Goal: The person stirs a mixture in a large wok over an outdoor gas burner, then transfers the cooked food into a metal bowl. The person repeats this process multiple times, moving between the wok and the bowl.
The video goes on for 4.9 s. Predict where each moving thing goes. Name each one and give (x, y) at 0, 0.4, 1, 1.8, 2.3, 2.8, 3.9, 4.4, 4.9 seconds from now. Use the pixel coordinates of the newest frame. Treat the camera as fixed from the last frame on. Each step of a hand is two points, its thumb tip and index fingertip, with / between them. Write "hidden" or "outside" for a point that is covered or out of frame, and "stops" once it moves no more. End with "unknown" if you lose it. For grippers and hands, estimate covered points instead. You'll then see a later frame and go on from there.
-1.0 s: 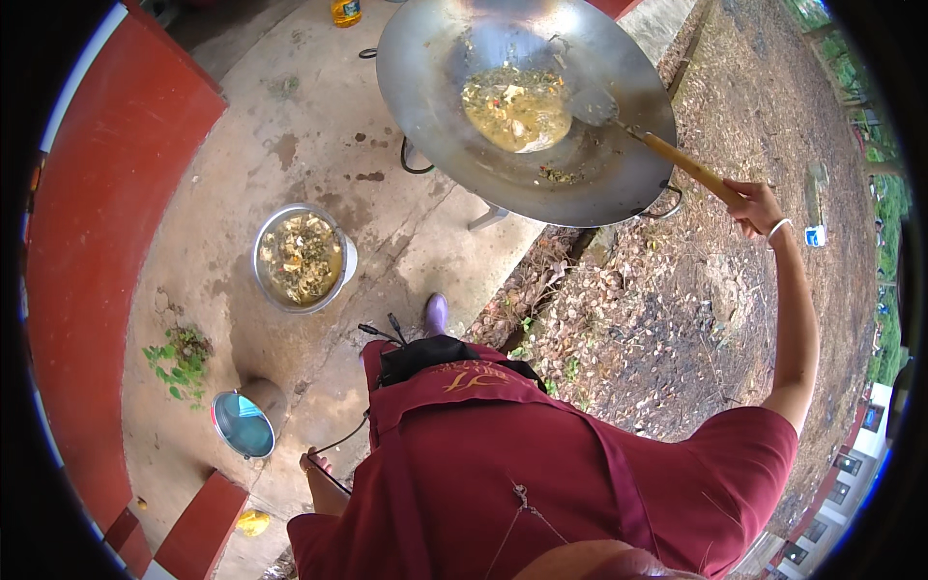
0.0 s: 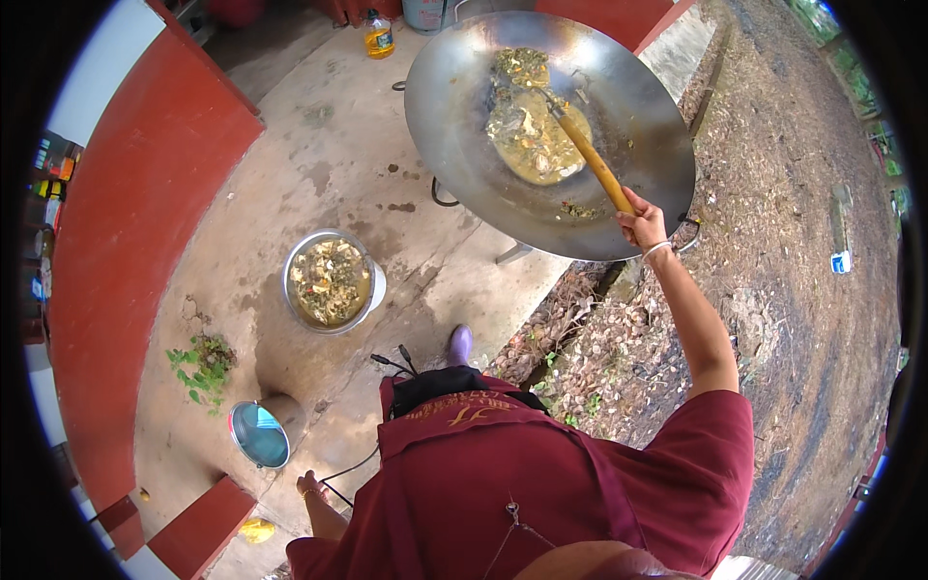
long metal spatula with wooden handle: (577, 139) (579, 190) (519, 258) (354, 308) (374, 320) (565, 253) (571, 143) (572, 174) (568, 217)
left hand: (310, 469)/(305, 473) (308, 454)/(305, 456) (290, 455)/(284, 455) (346, 529)/(349, 531) (322, 500)/(325, 502) (291, 435)/(288, 433) (315, 479)/(313, 483) (311, 467)/(309, 470) (305, 456)/(303, 458)
right hand: (618, 216)/(624, 189) (631, 277)/(637, 245) (607, 411)/(616, 374) (421, 319)/(401, 307) (485, 359)/(463, 330) (663, 385)/(670, 343) (610, 213)/(614, 189) (622, 257)/(627, 229) (624, 313)/(631, 281)

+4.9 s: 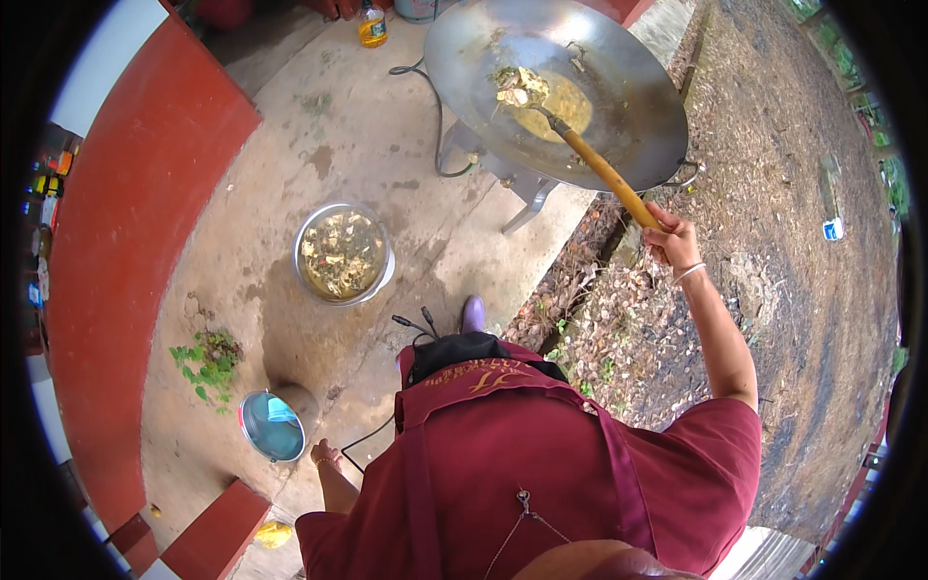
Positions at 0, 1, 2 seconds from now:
long metal spatula with wooden handle: (584, 151) (484, 207) (348, 278)
left hand: (325, 438)/(323, 441) (319, 452)/(313, 453) (378, 511)/(380, 513)
right hand: (645, 232)/(647, 205) (601, 326)/(601, 281) (389, 257)/(378, 250)

